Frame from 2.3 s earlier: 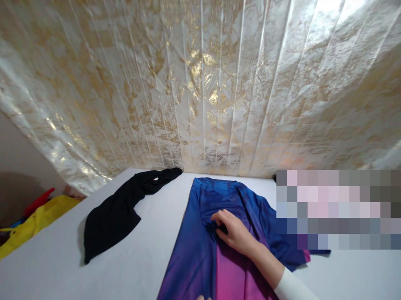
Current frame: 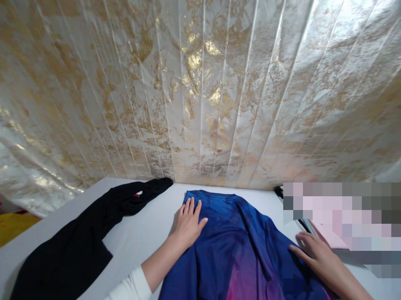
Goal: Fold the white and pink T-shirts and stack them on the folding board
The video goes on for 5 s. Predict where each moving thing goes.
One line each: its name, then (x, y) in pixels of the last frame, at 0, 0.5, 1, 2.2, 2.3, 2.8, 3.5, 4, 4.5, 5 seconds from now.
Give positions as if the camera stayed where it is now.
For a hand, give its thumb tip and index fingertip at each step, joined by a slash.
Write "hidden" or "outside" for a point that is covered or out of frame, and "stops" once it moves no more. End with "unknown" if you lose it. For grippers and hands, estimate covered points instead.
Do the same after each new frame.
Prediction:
blue and purple gradient T-shirt: (232, 248) (239, 257) (218, 248) (216, 252) (216, 251) (216, 259) (218, 285) (218, 280) (218, 280) (215, 276)
left hand: (206, 219)/(202, 203) (230, 256)/(232, 234) (207, 222)/(197, 210) (193, 234)/(202, 230) (192, 236)/(200, 232) (182, 235)/(194, 226) (210, 274)/(216, 269) (224, 282)/(226, 278) (219, 293)/(233, 285) (188, 233)/(187, 234)
right hand: (288, 244)/(290, 238) (272, 219)/(275, 224) (243, 202)/(234, 197) (221, 222)/(224, 207) (220, 221)/(225, 206) (227, 212)/(228, 200) (241, 273)/(226, 257) (240, 296)/(223, 270) (249, 287)/(233, 275) outside

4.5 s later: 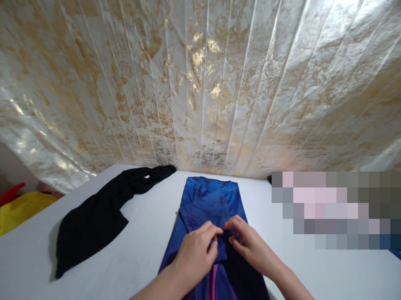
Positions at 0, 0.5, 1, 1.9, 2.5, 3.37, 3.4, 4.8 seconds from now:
blue and purple gradient T-shirt: (212, 238) (210, 238) (211, 238) (212, 236) (212, 237) (210, 249) (210, 251) (212, 229)
left hand: (213, 245)/(223, 241) (189, 208)/(188, 209) (187, 204)/(187, 206) (217, 269)/(220, 262) (232, 288)/(232, 245) (194, 226)/(196, 210) (195, 224)/(196, 208) (199, 185)/(201, 176)
right hand: (236, 243)/(224, 235) (234, 258)/(228, 259) (236, 263)/(229, 264) (230, 235)/(225, 232) (232, 223)/(224, 218) (214, 222)/(210, 210) (217, 219)/(214, 208) (225, 193)/(220, 186)

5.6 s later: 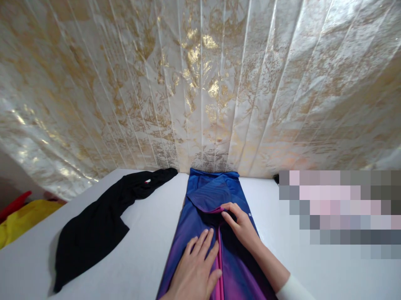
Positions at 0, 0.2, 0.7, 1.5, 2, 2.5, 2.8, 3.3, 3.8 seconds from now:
blue and purple gradient T-shirt: (214, 235) (215, 236) (215, 231) (215, 231) (216, 232) (216, 230) (216, 234) (215, 243) (216, 253)
left hand: (218, 269)/(220, 242) (216, 266)/(223, 255) (216, 226)/(220, 204) (215, 225)/(226, 225) (239, 253)/(237, 228) (216, 216)/(214, 200) (210, 216)/(205, 198) (200, 264)/(198, 233) outside
right hand: (224, 212)/(220, 213) (224, 213)/(220, 215) (234, 220)/(225, 214) (242, 221)/(229, 217) (237, 211)/(227, 200) (218, 198)/(218, 188) (217, 195)/(219, 185) (207, 227)/(208, 209) (213, 243)/(213, 221)

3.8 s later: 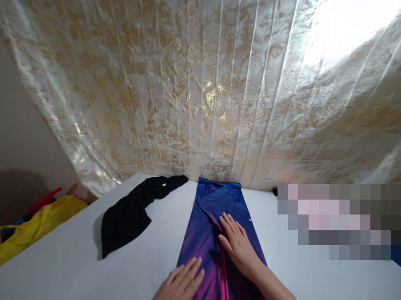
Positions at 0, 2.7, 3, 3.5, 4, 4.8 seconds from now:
blue and purple gradient T-shirt: (221, 242) (221, 225) (221, 217) (220, 227) (222, 216) (223, 218)
right hand: (219, 235)/(219, 219) (238, 221)/(228, 211) (228, 198)/(231, 190) (228, 211)/(232, 201) (242, 190)/(245, 191) (243, 185)/(244, 186)

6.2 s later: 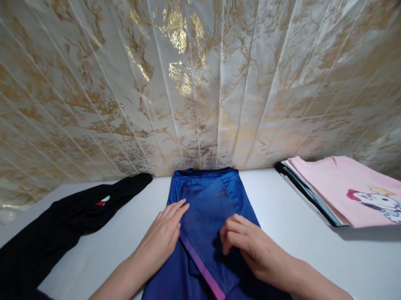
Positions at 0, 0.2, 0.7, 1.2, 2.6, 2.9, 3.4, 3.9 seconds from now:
left hand: (181, 221)/(192, 208) (181, 213)/(182, 208) (192, 201)/(188, 207) (216, 257)/(214, 251) (175, 208)/(181, 219) (182, 205)/(182, 204) (188, 206)/(190, 198) (213, 254)/(208, 217)
right hand: (240, 244)/(224, 254) (239, 241)/(231, 256) (218, 278)/(207, 268) (232, 230)/(237, 233) (226, 258)/(209, 263) (228, 246)/(212, 237) (221, 222)/(214, 202) (218, 223)/(217, 200)

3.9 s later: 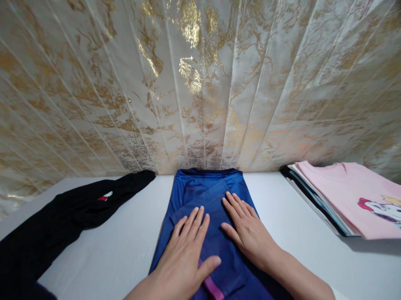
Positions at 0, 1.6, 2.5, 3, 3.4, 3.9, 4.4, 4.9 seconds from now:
left hand: (216, 256)/(211, 218) (183, 268)/(200, 254) unknown
right hand: (222, 224)/(221, 201) (230, 275)/(209, 232) (211, 258)/(202, 255) (218, 251)/(207, 253) (214, 244)/(212, 251) (211, 255)/(200, 260) (209, 257)/(198, 256) (200, 250)/(187, 249)

